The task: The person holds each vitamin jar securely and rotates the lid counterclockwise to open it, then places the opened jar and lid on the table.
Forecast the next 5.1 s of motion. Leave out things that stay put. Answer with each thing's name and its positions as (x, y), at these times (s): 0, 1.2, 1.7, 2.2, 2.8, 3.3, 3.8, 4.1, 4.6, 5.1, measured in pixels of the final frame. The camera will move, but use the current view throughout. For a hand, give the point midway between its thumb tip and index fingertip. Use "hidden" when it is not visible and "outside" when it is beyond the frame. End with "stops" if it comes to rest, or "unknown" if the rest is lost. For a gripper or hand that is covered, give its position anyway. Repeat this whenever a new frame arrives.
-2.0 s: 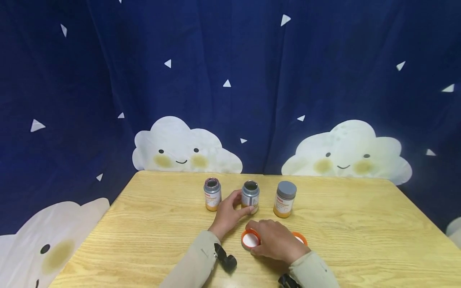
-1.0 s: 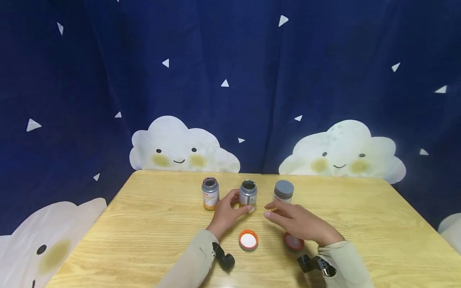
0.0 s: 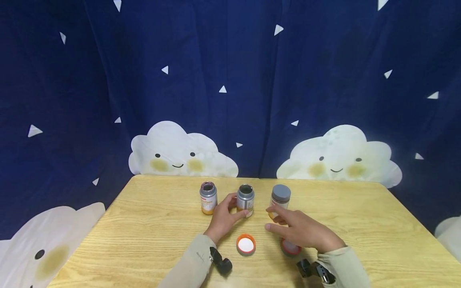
gray vitamin jar with white and orange label: (279, 206) (279, 206) (279, 206) (279, 206) (279, 206) (279, 206) (279, 206) (279, 206) (279, 207) (278, 228)
gray jar lid with orange and white inside: (281, 193) (281, 193) (281, 193) (281, 193) (281, 193) (281, 193) (281, 193) (282, 193) (282, 194) (283, 214)
left hand: (247, 202) (246, 201) (237, 206) (240, 216) (270, 218) (278, 206) (280, 204) (283, 202) (283, 204) (284, 222)
right hand: (267, 218) (267, 220) (266, 225) (269, 224) (275, 222) (280, 219) (282, 219) (281, 218) (282, 220) (291, 223)

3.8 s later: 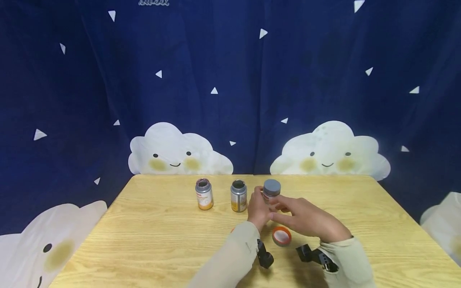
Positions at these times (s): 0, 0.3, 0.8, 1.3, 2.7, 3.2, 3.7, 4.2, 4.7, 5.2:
gray vitamin jar with white and orange label: (270, 200) (270, 200) (270, 201) (267, 219) (246, 259) stops
gray jar lid with orange and white inside: (272, 187) (272, 187) (273, 188) (270, 205) (252, 242) (252, 243) stops
left hand: (271, 198) (274, 196) (274, 197) (273, 214) (252, 252) (251, 255) stops
right hand: (269, 209) (268, 209) (268, 211) (276, 213) (251, 245) (250, 246) (248, 247) stops

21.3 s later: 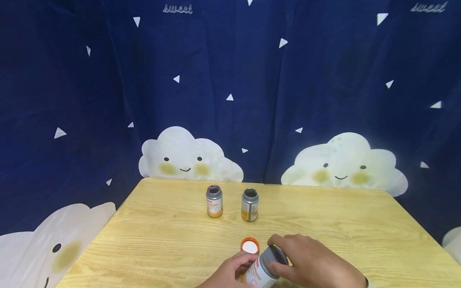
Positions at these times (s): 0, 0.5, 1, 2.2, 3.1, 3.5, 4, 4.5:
gray vitamin jar with white and orange label: (261, 274) (261, 273) (261, 274) (262, 271) (258, 265) (240, 249) (213, 236) (206, 228)
gray jar lid with orange and white inside: (274, 260) (274, 260) (273, 260) (278, 259) (284, 247) (285, 241) (286, 229) (288, 225)
left hand: (262, 270) (262, 269) (263, 269) (263, 271) (259, 262) (243, 246) (218, 235) (212, 228)
right hand: (271, 263) (270, 265) (269, 258) (273, 266) (282, 251) (284, 243) (285, 230) (287, 225)

